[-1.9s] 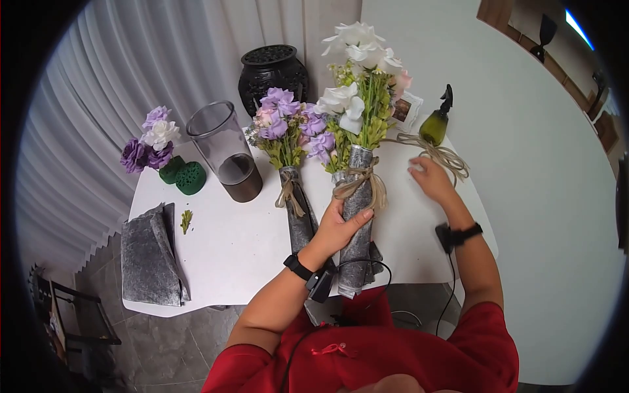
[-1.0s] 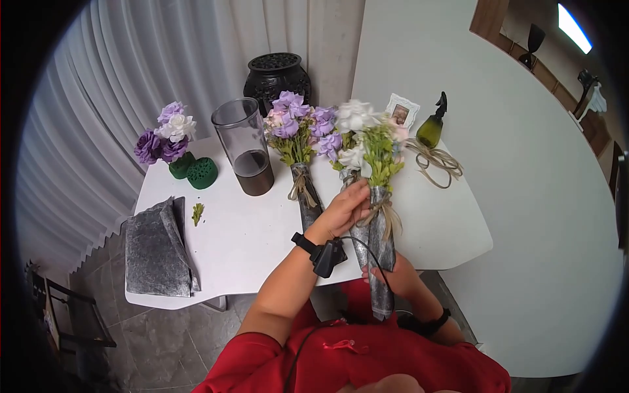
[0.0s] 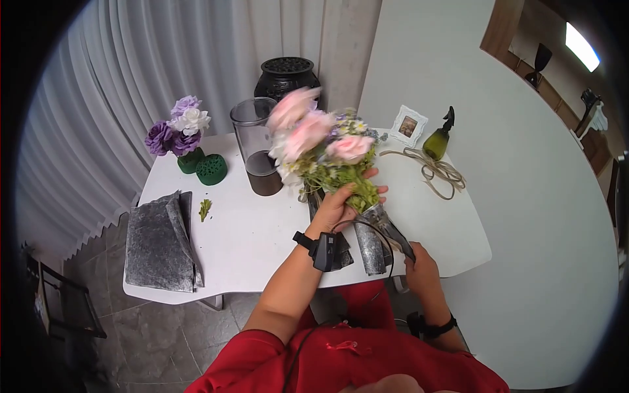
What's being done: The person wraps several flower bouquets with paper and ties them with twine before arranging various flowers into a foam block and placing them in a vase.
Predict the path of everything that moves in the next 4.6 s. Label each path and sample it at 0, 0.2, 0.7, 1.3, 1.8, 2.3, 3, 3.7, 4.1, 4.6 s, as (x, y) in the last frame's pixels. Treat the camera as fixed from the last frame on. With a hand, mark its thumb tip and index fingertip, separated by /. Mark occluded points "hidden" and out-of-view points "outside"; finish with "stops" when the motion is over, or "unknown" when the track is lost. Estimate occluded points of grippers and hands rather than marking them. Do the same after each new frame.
pink and white wrapped bouquet: (354, 192) (361, 194) (369, 196) (367, 197) (368, 201) (364, 197) (372, 200) (400, 187) (404, 184) (397, 183)
left hand: (350, 180)/(371, 172) (362, 188)/(373, 178) (373, 199)/(378, 181) (362, 190)/(377, 182) (375, 190)/(382, 185) (366, 190)/(376, 178) (370, 190)/(381, 179) (379, 236)/(380, 214) (379, 234)/(379, 213) (379, 220)/(380, 198)
right hand: (409, 258)/(409, 245) (403, 264)/(408, 248) (401, 265)/(407, 252) (388, 274)/(391, 266) (379, 270)/(378, 260) (387, 268)/(394, 260) (395, 264)/(400, 254) (402, 213)/(402, 212) (405, 210)/(408, 204) (403, 209)/(415, 196)

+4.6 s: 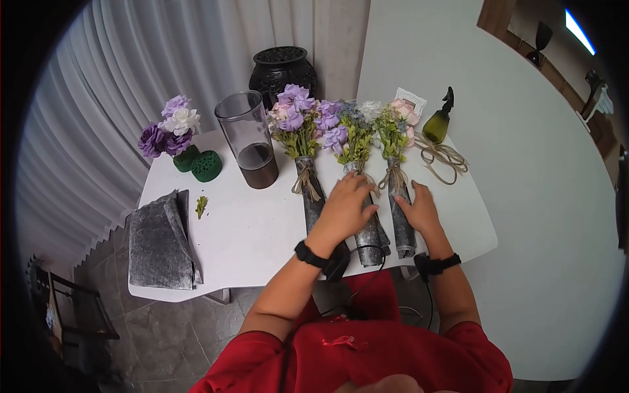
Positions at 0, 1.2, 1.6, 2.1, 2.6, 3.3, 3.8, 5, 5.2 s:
pink and white wrapped bouquet: (394, 169) (414, 179) (414, 179) (411, 181) stops
purple and blue wrapped bouquet: (355, 170) (381, 185) stops
lilac and pink wrapped bouquet: (305, 168) (345, 184) (344, 184) (341, 183) stops
left hand: (374, 210)/(374, 187) (358, 222)/(352, 189) (370, 225)/(366, 195) (378, 203)/(378, 197) (395, 224)/(398, 203) (446, 308)/(467, 286) (348, 229)/(350, 220) (201, 213)/(198, 207) (208, 208)/(205, 202)
right hand: (402, 196)/(414, 182) (393, 235)/(399, 215) (410, 232)/(421, 211) (416, 231)/(420, 216) (424, 199)/(421, 198) (433, 186)/(431, 188) stops

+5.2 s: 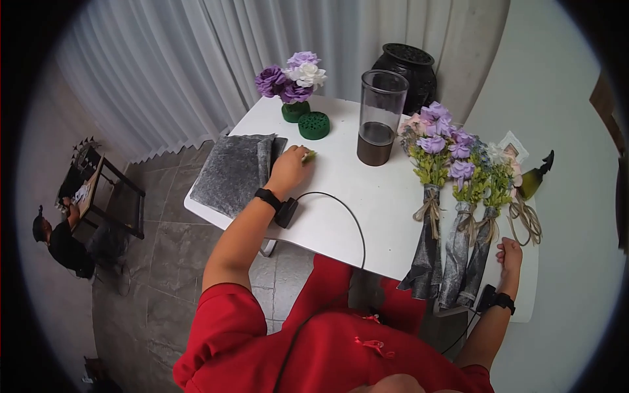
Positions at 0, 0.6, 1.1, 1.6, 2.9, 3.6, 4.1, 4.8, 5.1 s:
stack of gray wrapping paper: (234, 173) (241, 172) (246, 180) (250, 181) (352, 202) (348, 183) (342, 207) (246, 173) (252, 168)
left hand: (304, 163)/(303, 157) (261, 191)/(257, 174) (225, 179)/(210, 167) (222, 177)/(205, 167) (312, 205)/(307, 195) (310, 195)/(306, 178) (303, 203)/(304, 193) (215, 171)/(214, 159) (210, 162)/(206, 151)
right hand: (505, 239)/(502, 239) (506, 238)/(503, 239) (505, 238)/(503, 239) (505, 238)/(503, 239) (409, 184)/(415, 157) (388, 197)/(396, 179) (383, 205)/(393, 180) (512, 252)/(515, 247) (512, 250)/(509, 246)

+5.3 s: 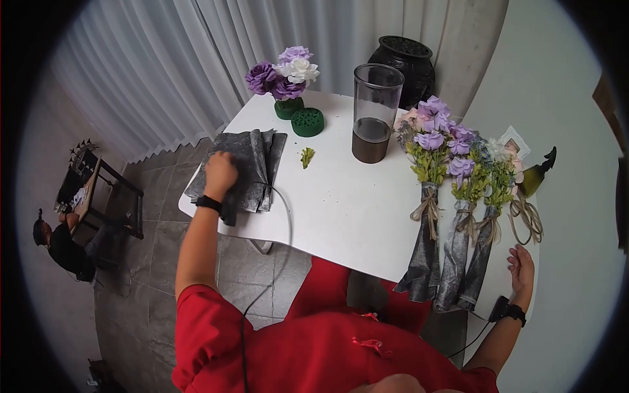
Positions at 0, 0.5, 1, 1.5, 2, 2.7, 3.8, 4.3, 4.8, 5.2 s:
small green leaf sprig: (308, 156) (308, 156) (308, 156) (312, 153) (325, 161) (321, 181) stops
round green foam block with holes: (308, 122) (308, 122) (308, 122) (308, 122) (308, 122) (313, 119) (333, 124) stops
purple and white roses in green foam base: (284, 82) (284, 82) (284, 82) (284, 82) (284, 82) (284, 82) (284, 79) (293, 88) (299, 93) (300, 95)
left hand: (230, 165)/(232, 160) (270, 187)/(270, 171) (288, 167)/(285, 155) (304, 161)/(306, 159) (316, 170)/(316, 161) (318, 125)/(302, 105) (302, 105)/(287, 95) (310, 116)/(295, 110) (317, 124)/(302, 107) (302, 128)/(289, 119)

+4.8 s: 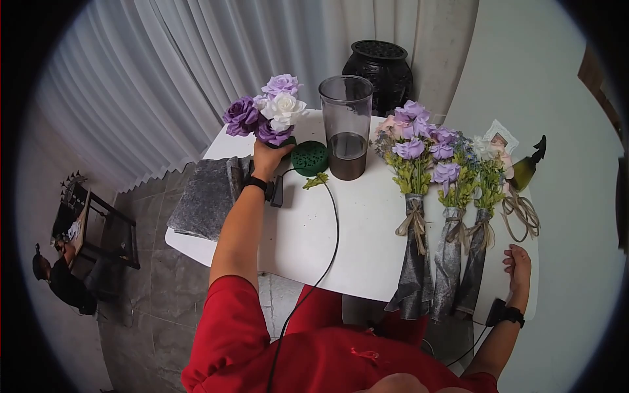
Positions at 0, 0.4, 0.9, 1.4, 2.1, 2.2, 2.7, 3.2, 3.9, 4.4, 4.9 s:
round green foam block with holes: (310, 158) (310, 158) (314, 167) (287, 186) (287, 186) (287, 186) (287, 186) (287, 186) (287, 186) (290, 180) (275, 182)
purple and white roses in green foam base: (268, 116) (270, 117) (270, 117) (270, 117) (281, 124) stops
left hand: (292, 145)/(275, 129) (276, 152)/(262, 144) (322, 176)/(319, 148) (276, 153)/(253, 142) (289, 153)/(277, 141) (289, 159)/(276, 147) (298, 159)/(281, 138) (298, 160)/(282, 140) (296, 158)/(282, 142) (299, 193)/(283, 163) (279, 193)/(273, 166)

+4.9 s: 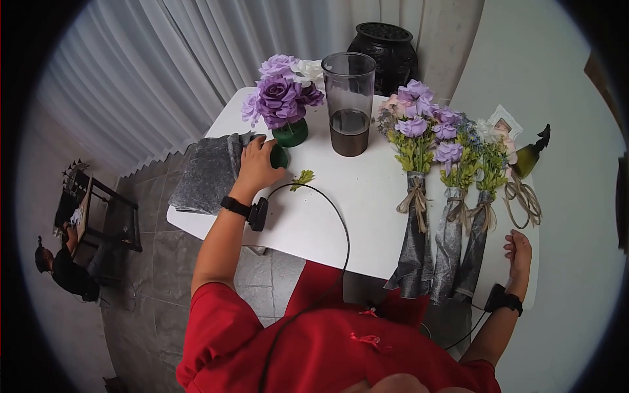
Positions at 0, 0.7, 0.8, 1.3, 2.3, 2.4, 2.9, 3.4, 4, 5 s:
small green leaf sprig: (303, 179) (300, 172) (274, 151) (244, 140) (261, 136) stops
left hand: (280, 168)/(274, 141) (294, 177)/(297, 172) (268, 157)/(270, 152) (238, 146)/(239, 141) (308, 160)/(302, 150) (352, 176)/(351, 171) (445, 203)/(441, 200) (432, 201)/(433, 195) (439, 221)/(446, 211) (424, 188)/(428, 180)
right hand: (516, 232)/(512, 231) (516, 233)/(512, 231) (516, 232)/(512, 231) (516, 233)/(512, 231) (515, 233)/(511, 232) (515, 233)/(510, 232) (504, 231)/(501, 232) (477, 216)/(494, 213) (483, 216)/(493, 213) (482, 214)/(492, 207)

